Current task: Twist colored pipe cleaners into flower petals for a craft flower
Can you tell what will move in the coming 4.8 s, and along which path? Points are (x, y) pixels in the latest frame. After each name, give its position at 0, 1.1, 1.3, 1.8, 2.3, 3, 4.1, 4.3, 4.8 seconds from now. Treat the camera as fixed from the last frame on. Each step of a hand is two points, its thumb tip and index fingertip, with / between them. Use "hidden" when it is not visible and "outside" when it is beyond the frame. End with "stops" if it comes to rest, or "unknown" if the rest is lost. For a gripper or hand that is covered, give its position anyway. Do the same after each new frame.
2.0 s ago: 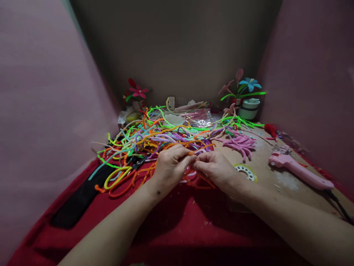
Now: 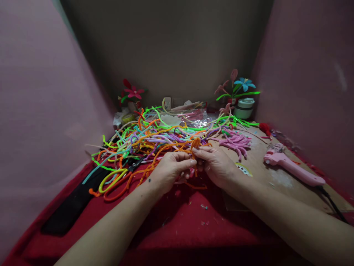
orange pipe cleaner: (194, 149) (193, 148) (192, 148) (194, 151) (197, 155) (193, 154) (197, 151) (197, 151) (190, 159)
left hand: (197, 160)/(194, 166) (192, 151)/(190, 161) (190, 154)/(190, 161) (190, 159)/(191, 159) (191, 165)/(195, 165) (194, 156)/(191, 164) (182, 146)/(184, 150) (195, 155)/(193, 152) (191, 159)/(193, 162)
right hand: (192, 149)/(195, 157) (192, 153)/(190, 159) (191, 154)/(189, 157) (194, 157)/(192, 156) (194, 161)/(199, 163) (191, 154)/(191, 162) (192, 150)/(194, 157) (192, 150)/(194, 158) (185, 167)/(190, 176)

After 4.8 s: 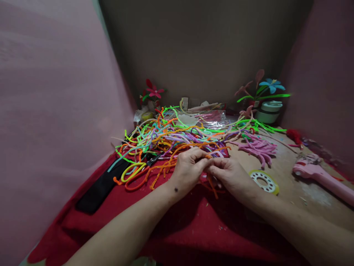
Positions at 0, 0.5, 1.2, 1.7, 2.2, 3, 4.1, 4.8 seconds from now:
orange pipe cleaner: (210, 160) (211, 168) (210, 162) (211, 159) (213, 154) (212, 154) (215, 155) (216, 153)
left hand: (211, 159)/(213, 163) (211, 158)/(210, 163) (206, 146)/(204, 154) (210, 158)/(204, 165) (216, 161)/(211, 162) (214, 157)/(207, 159) (215, 164)/(209, 171) (206, 151)/(206, 154)
right hand: (205, 167)/(209, 176) (209, 171)/(213, 176) (206, 167)/(214, 173) (210, 163)/(213, 168) (212, 154)/(215, 158) (210, 156)/(209, 159) (211, 157)/(208, 159) (212, 155)/(217, 161)

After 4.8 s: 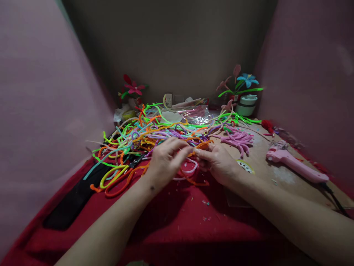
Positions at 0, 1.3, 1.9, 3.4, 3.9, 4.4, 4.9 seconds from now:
orange pipe cleaner: (197, 148) (195, 146) (201, 145) (193, 149) (200, 128) (235, 149) (235, 149)
left hand: (188, 147)/(188, 150) (196, 156)/(195, 165) (198, 154)/(198, 162) (193, 153)/(196, 157) (207, 134)/(205, 139) (229, 131)/(232, 132) (185, 143)/(185, 143)
right hand: (194, 151)/(199, 156) (193, 150)/(193, 153) (196, 146)/(197, 152) (187, 158)/(193, 169) (182, 178)/(185, 187) (184, 179)/(178, 187) (182, 207)/(182, 210)

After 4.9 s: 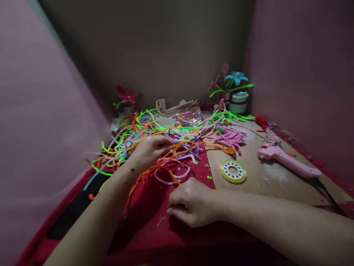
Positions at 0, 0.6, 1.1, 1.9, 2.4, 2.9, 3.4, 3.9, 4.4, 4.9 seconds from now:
orange pipe cleaner: (169, 153) (162, 155) (158, 150) (174, 164) (173, 153) (169, 157) (169, 158) (168, 156) (163, 157) (166, 159)
left hand: (174, 148)/(176, 148) (153, 158)/(154, 164) (158, 147)/(159, 152) (183, 170)/(187, 155) (174, 153)/(181, 159) (168, 147)/(174, 144) (169, 148)/(172, 151) (168, 147)/(170, 150) (163, 145)/(165, 148) (164, 145)/(167, 149)
right hand: (172, 213)/(173, 215) (179, 161)/(176, 161) (188, 149)/(181, 139) (183, 149)/(185, 151) (181, 152)/(180, 156) (175, 167)/(183, 173) (174, 169)/(171, 167) (171, 164)/(181, 179) (172, 165)/(173, 185) (173, 170)/(168, 177)

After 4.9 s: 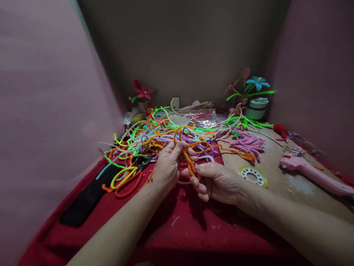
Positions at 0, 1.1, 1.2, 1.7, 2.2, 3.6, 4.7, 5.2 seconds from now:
orange pipe cleaner: (186, 156) (188, 148) (188, 148) (190, 150) (188, 152) (189, 153) (190, 155) (193, 159)
left hand: (185, 142)/(187, 146) (201, 156)/(198, 162) (200, 155)/(197, 161) (200, 158)/(197, 165) (198, 156)/(192, 163) (197, 156)/(194, 160) (199, 157)/(196, 166) (194, 162)/(200, 162)
right hand: (193, 168)/(188, 175) (195, 163)/(198, 170) (195, 165)/(198, 171) (194, 166)/(198, 173) (198, 167)/(200, 178) (194, 164)/(197, 171) (199, 165)/(199, 169) (199, 167)/(201, 169)

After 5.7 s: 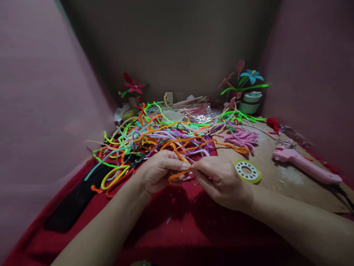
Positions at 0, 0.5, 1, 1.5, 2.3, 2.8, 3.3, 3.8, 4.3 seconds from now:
orange pipe cleaner: (185, 166) (188, 161) (191, 152) (193, 150) (188, 164) (190, 162) (189, 160) (189, 158) (189, 165)
left hand: (191, 168)/(187, 174) (188, 161)/(190, 160) (195, 162)/(187, 171) (189, 160)/(189, 164) (185, 160)/(185, 164) (188, 160)/(188, 166) (190, 157)/(189, 162) (192, 158)/(191, 161) (191, 161)/(185, 168)
right hand: (196, 172)/(195, 181) (193, 162)/(195, 172) (194, 168)/(194, 178) (193, 163)/(195, 171) (190, 163)/(187, 167) (191, 166)/(190, 175) (188, 163)/(189, 172) (187, 164)/(187, 177) (189, 173)/(188, 179)

